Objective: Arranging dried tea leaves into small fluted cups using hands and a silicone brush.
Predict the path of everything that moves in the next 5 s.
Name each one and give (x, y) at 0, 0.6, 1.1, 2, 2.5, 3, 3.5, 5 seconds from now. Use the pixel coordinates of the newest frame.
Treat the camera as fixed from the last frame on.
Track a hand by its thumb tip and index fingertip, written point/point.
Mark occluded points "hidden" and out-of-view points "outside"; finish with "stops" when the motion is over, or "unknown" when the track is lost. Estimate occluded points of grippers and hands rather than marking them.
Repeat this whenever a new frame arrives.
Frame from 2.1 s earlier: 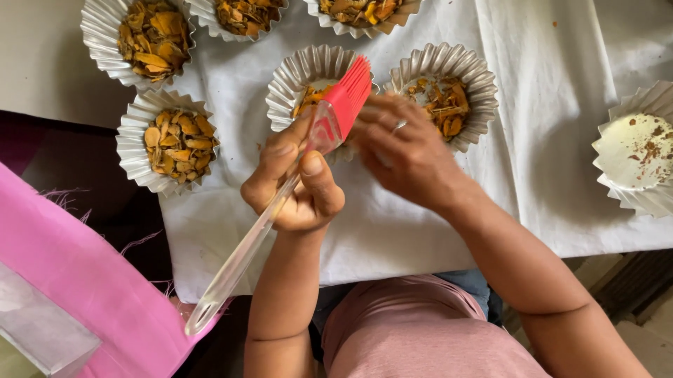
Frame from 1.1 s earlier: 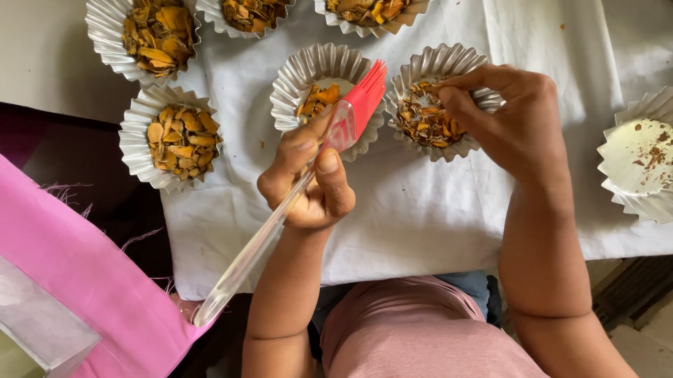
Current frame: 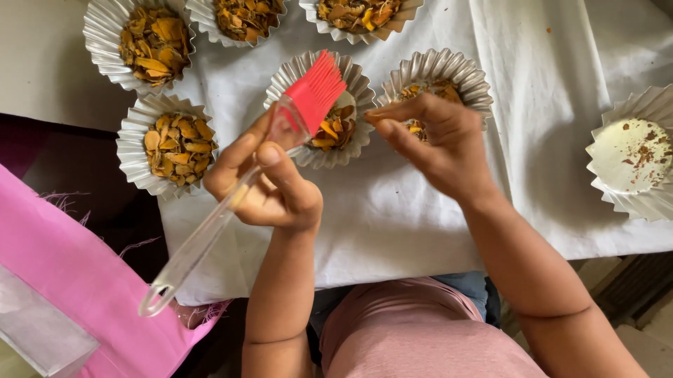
red silicone brush with clear handle: (259, 166) (269, 169) (270, 171) (280, 168) (287, 174) (267, 179) (288, 171) (299, 159)
dried orange-brown leaf piece: hidden hidden hidden (403, 106) (390, 101) hidden hidden hidden
left hand: (266, 151)/(247, 143) (285, 146)/(268, 138) (289, 144)/(272, 139) (299, 147)/(279, 140) (308, 154)/(286, 147) (277, 161)/(261, 161) (308, 149)/(290, 145) (327, 131)/(317, 126)
right hand: (380, 128)/(379, 121) (428, 98)/(423, 81) (417, 127)/(420, 130) (423, 100)/(424, 101) (410, 101)/(408, 101) (356, 141)/(350, 117) (417, 111)/(419, 102) (392, 108)/(390, 95)

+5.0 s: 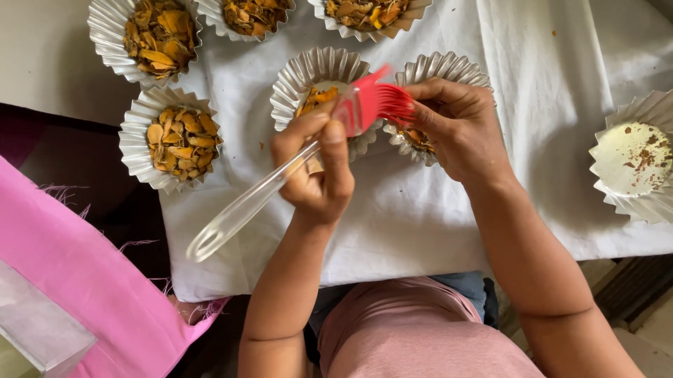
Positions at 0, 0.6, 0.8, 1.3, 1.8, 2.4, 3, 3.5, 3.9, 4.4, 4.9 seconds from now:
red silicone brush with clear handle: (307, 152) (296, 158) (297, 156) (302, 157) (304, 157) (298, 154) (267, 151) (269, 154) (274, 154) (275, 157) (281, 156)
dried orange-brown leaf piece: hidden hidden hidden hidden hidden (416, 117) (383, 94) hidden hidden hidden hidden
left hand: (336, 124)/(326, 120) (318, 136)/(296, 126) (319, 136)/(299, 125) (325, 135)/(306, 126) (328, 135)/(310, 126) (323, 136)/(305, 128) (263, 141)/(246, 129) (272, 141)/(254, 128) (280, 138)/(262, 125) (289, 140)/(270, 129) (296, 139)/(280, 128)
right hand: (399, 104)/(397, 92) (444, 97)/(463, 77) (438, 118)/(452, 99) (441, 114)/(443, 111) (442, 103)/(428, 98) (429, 126)/(411, 101) (408, 117)/(392, 97) (358, 139)/(347, 123) (423, 125)/(426, 99) (423, 132)/(418, 108) (429, 117)/(427, 114)

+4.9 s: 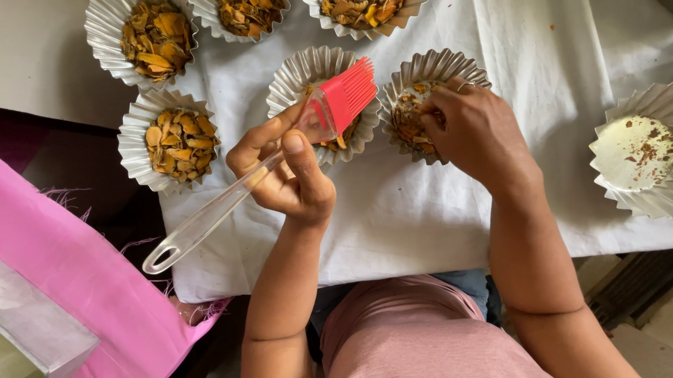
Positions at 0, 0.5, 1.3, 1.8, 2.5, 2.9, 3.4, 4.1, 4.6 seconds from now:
red silicone brush with clear handle: (278, 155) (328, 164) (267, 157) (280, 165) (286, 164) (287, 165) (288, 164) (305, 162) (320, 158)
dried orange-brown leaf piece: hidden hidden hidden hidden hidden hidden hidden (422, 104) (444, 89)
left hand: (292, 139)/(276, 128) (359, 153)/(338, 140) (266, 149)/(250, 141) (293, 150)/(273, 142) (301, 145)/(283, 139) (303, 143)/(284, 137) (307, 144)/(286, 136) (327, 147)/(303, 134) (334, 153)/(311, 141)
right hand: (428, 114)/(427, 112) (427, 119)/(426, 111) (386, 115)/(383, 113) (345, 142)/(347, 131) (423, 115)/(432, 116) (413, 124)/(427, 113) (431, 111)/(432, 116) (428, 109)/(426, 104) (450, 97)/(450, 88)

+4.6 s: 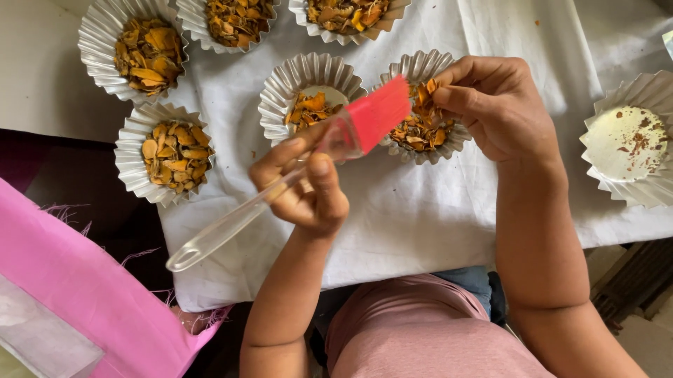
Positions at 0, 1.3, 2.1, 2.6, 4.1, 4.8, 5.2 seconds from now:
red silicone brush with clear handle: (308, 164) (291, 160) (255, 163) (267, 159) (283, 151) (251, 139) (266, 138)
dried orange-brown leaf piece: (430, 89) (410, 86) hidden hidden hidden hidden hidden
left hand: (321, 157)/(298, 147) (313, 144)/(297, 135) (266, 146)/(250, 139) (282, 142)/(261, 135) (298, 139)/(278, 130) (263, 128)/(246, 117) (283, 120)/(266, 113)
right hand: (437, 96)/(436, 88) (413, 87)/(413, 85) (419, 76)/(411, 60) (412, 129)/(427, 127) (439, 81)/(441, 75) (424, 94)/(420, 72) (399, 129)/(408, 78)

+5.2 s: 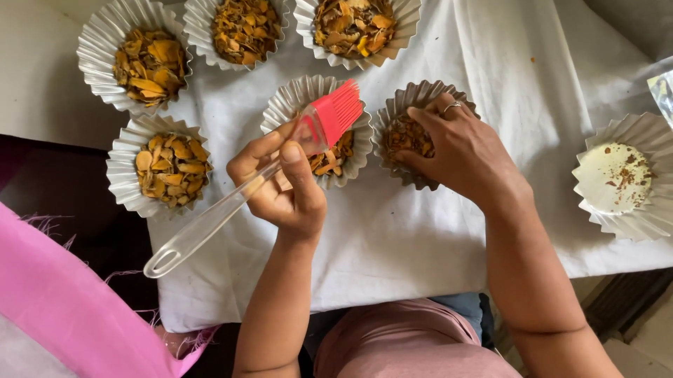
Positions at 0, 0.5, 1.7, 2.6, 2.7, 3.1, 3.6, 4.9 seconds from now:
red silicone brush with clear handle: (271, 166) (287, 171) (322, 166) (276, 177) (272, 176) (280, 176) (292, 175) (326, 176)
dried orange-brown leaf piece: hidden hidden (425, 120) (397, 125) hidden hidden hidden hidden
left hand: (291, 149)/(273, 141) (311, 149)/(299, 142) (352, 149)/(339, 140) (289, 159)/(273, 148) (281, 157)/(266, 149) (301, 160)/(282, 149) (318, 157)/(299, 148) (352, 164)/(338, 155)
right hand: (400, 156)/(409, 107) (404, 140)/(410, 135) (427, 134)/(429, 119) (404, 129)/(397, 120) (362, 146)/(355, 123) (421, 130)/(413, 98) (422, 141)/(422, 135) (441, 112)/(442, 103)

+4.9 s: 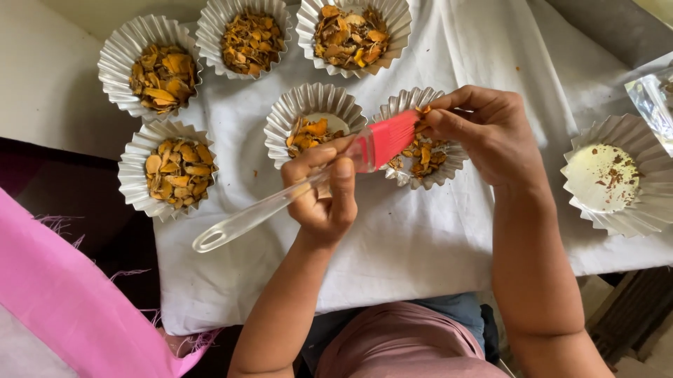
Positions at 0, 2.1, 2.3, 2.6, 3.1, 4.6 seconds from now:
red silicone brush with clear handle: (323, 172) (278, 171) (277, 171) (275, 171) (278, 173) (256, 170)
left hand: (346, 161)/(334, 152) (294, 149)/(278, 142) (295, 151)/(278, 144) (293, 153)/(275, 143) (300, 152)/(286, 145) (261, 154)/(245, 147)

